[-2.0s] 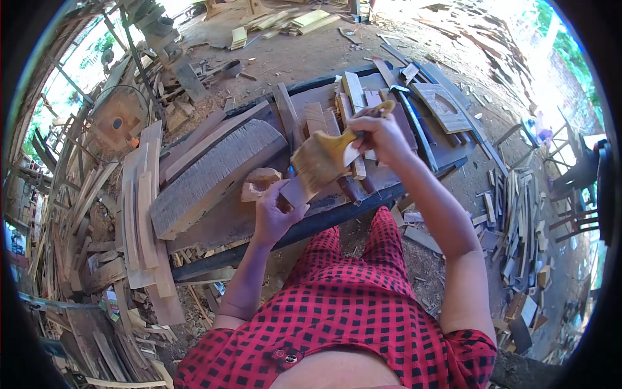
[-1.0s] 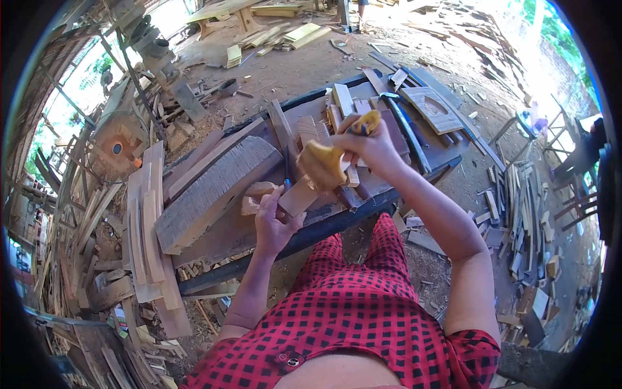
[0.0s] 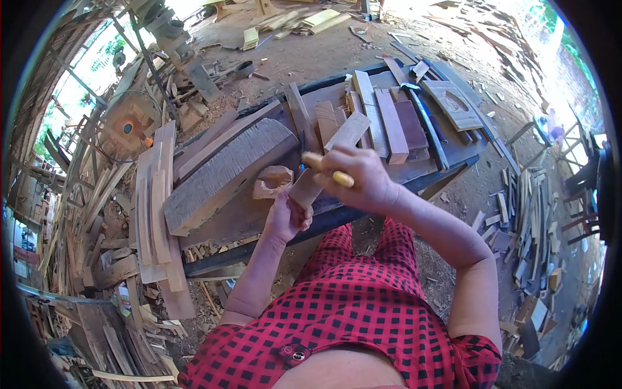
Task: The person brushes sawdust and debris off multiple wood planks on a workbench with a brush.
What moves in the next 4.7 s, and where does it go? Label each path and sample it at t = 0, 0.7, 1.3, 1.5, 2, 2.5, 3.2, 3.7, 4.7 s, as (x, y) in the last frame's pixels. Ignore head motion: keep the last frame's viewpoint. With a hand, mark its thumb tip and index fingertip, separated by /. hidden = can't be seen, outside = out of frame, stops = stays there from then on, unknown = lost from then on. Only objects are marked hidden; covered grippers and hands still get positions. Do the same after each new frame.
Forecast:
wide yellow-handled brush: (326, 168) (399, 105) (399, 130) (395, 133) (439, 129) (482, 174) (486, 201) (485, 206) (477, 177)
notched flat wood plank: (330, 157) (314, 167) (128, 227) (128, 213) (144, 213) stops
long pale plank with cross groove: (371, 113) (371, 113) (371, 113) (371, 113) (371, 113) (371, 113) (375, 104) (363, 96) (356, 153)
left hand: (286, 183)/(310, 194) (283, 187)/(307, 196) (134, 225)/(151, 227) (127, 237)/(143, 241) (165, 208)/(143, 201) (395, 175)/(385, 142) (389, 165)/(384, 129) (373, 123)/(358, 100) (305, 170)/(331, 174)
right hand: (324, 177)/(327, 166) (410, 91)/(412, 97) (425, 117)/(426, 117) (422, 119)/(422, 119) (469, 125)/(470, 127) (511, 186)/(508, 185) (509, 218)/(509, 216) (507, 223)/(507, 222) (507, 190)/(505, 188)

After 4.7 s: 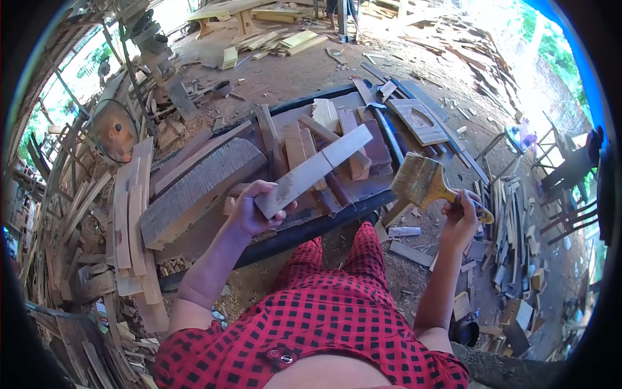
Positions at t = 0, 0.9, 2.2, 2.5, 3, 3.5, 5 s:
wide yellow-handled brush: (434, 186) (325, 162) (283, 166) (272, 182) (380, 115) (275, 173) (291, 218)
long pale plank with cross groove: (316, 169) (294, 199) (290, 203) (298, 194) (304, 195) (305, 202) (302, 184)
left hand: (268, 185)/(293, 188) (255, 203)/(281, 210) (256, 205)/(279, 213) (250, 204)/(277, 211) (266, 226)/(283, 210) (276, 241)/(282, 214) (252, 210)/(271, 213)
right hand: (466, 195)/(464, 193) (353, 134)/(354, 136) (275, 170)/(281, 163) (274, 156)/(281, 154) (384, 100)/(389, 101) (264, 159)/(276, 156) (295, 230)/(296, 224)

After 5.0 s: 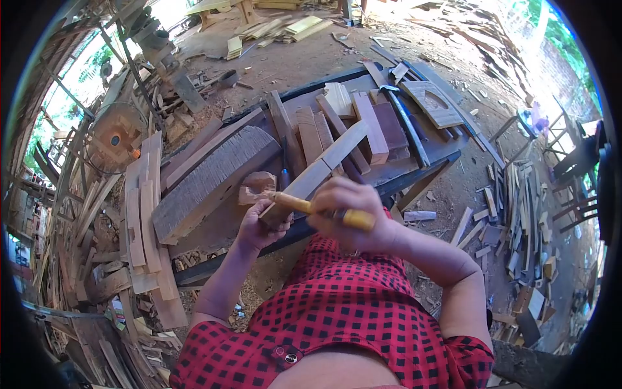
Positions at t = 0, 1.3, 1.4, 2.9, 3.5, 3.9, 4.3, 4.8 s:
wide yellow-handled brush: (313, 208) (339, 160) (364, 147) (387, 195) (409, 211) (404, 212) (407, 216) (409, 218)
long pale plank with cross groove: (319, 170) (306, 172) (280, 172) (139, 219) stops
left hand: (268, 199)/(288, 202) (259, 207)/(281, 205) (238, 219)/(262, 212) (232, 189)/(212, 163) (334, 171)/(309, 140) (332, 170)/(311, 141) (326, 162)/(305, 139) (323, 153)/(305, 135)
right hand: (317, 221)/(319, 215) (365, 147)/(365, 146) (386, 138)/(385, 138) (418, 188)/(417, 190) (437, 211)/(435, 212) (430, 214)/(429, 215) (432, 218)/(431, 219) (433, 221)/(433, 222)

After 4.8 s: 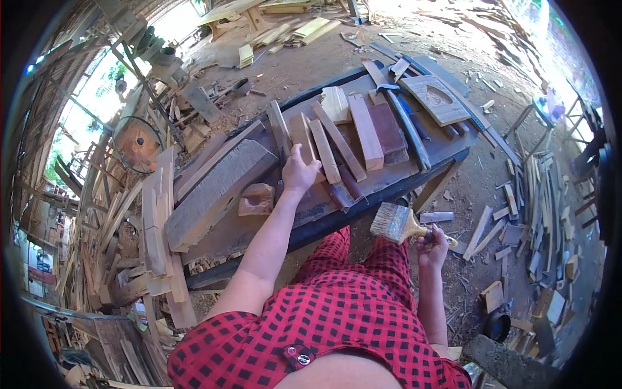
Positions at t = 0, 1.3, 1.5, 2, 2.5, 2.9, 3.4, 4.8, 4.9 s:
wide yellow-handled brush: (408, 226) (319, 147) (362, 109) (271, 179) (340, 122) (315, 143) (282, 180) (349, 113) (345, 109)
thick tan wood block: (304, 146) (314, 173) (318, 170) (317, 173) (311, 167) (309, 165) (305, 161) (311, 172) (309, 174)
left hand: (315, 162)/(298, 146) (283, 179)/(297, 173) (283, 179)/(297, 173) (283, 179)/(298, 174) (271, 177)/(295, 171) (275, 177)/(295, 173) (269, 178)/(288, 171) (295, 198)/(270, 164) (293, 202)/(267, 165)
right hand: (434, 228)/(434, 229) (331, 121)/(336, 119) (366, 91)/(371, 92) (271, 182)/(271, 175) (351, 99)/(356, 99) (316, 142)/(317, 139) (296, 169)/(299, 164) (351, 87)/(356, 87) (344, 91)/(350, 92)

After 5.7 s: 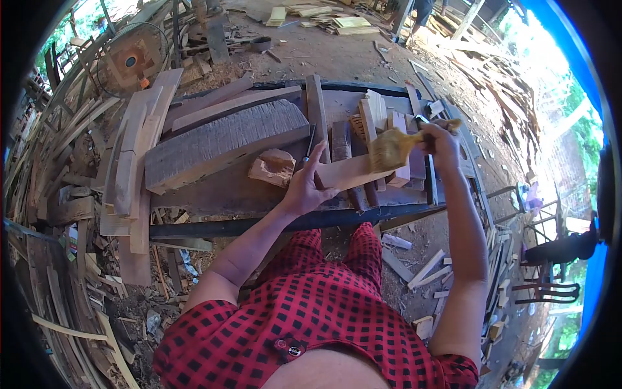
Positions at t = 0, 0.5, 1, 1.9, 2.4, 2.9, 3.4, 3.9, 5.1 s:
wide yellow-handled brush: (405, 145) (407, 142) (376, 170) (482, 220) (438, 214) (440, 233) (454, 248) (481, 250) (476, 282)
thick tan wood block: (354, 172) (346, 152) (346, 157) (194, 109) (197, 108) stops
left hand: (337, 192)/(322, 145) (303, 153)/(320, 163) (307, 159)/(319, 165) (163, 118)/(163, 115) (169, 122)/(160, 117) (170, 118)/(157, 118) (172, 117)/(158, 118) (175, 116)/(157, 109) (408, 158)/(391, 136)
right hand: (424, 123)/(430, 126) (413, 136)/(415, 137) (396, 161)/(400, 159) (473, 347)/(506, 339) (433, 388)/(468, 380) (457, 372)/(479, 370) (485, 385)/(489, 369) (487, 242)/(486, 243) (474, 268)/(472, 273)

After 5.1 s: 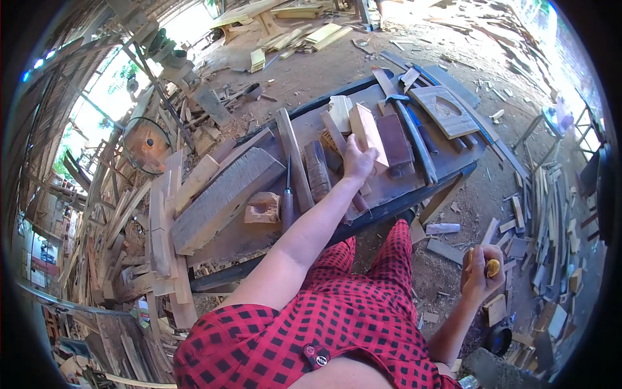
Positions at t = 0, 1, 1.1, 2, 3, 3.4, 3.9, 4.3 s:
wide yellow-handled brush: (486, 265) (329, 190) (302, 190) (303, 141) (373, 133) (304, 205) (325, 190) (355, 165)
pinkish wood block: (368, 137) (309, 210) (306, 212) (310, 209) (307, 205) (302, 198) (301, 199) (305, 204)
left hand: (375, 149)/(354, 135) (273, 213)/(292, 206) (268, 211)/(289, 204) (264, 207)/(292, 206) (274, 216)/(291, 208) (270, 215)/(285, 214) (265, 214)/(284, 214) (273, 219)/(289, 207)
right hand: (478, 248)/(478, 254) (367, 126)/(345, 140) (333, 123)/(313, 143) (288, 136)/(293, 147) (367, 121)/(374, 127) (297, 215)/(302, 205) (331, 177)/(335, 176) (349, 161)/(359, 161)

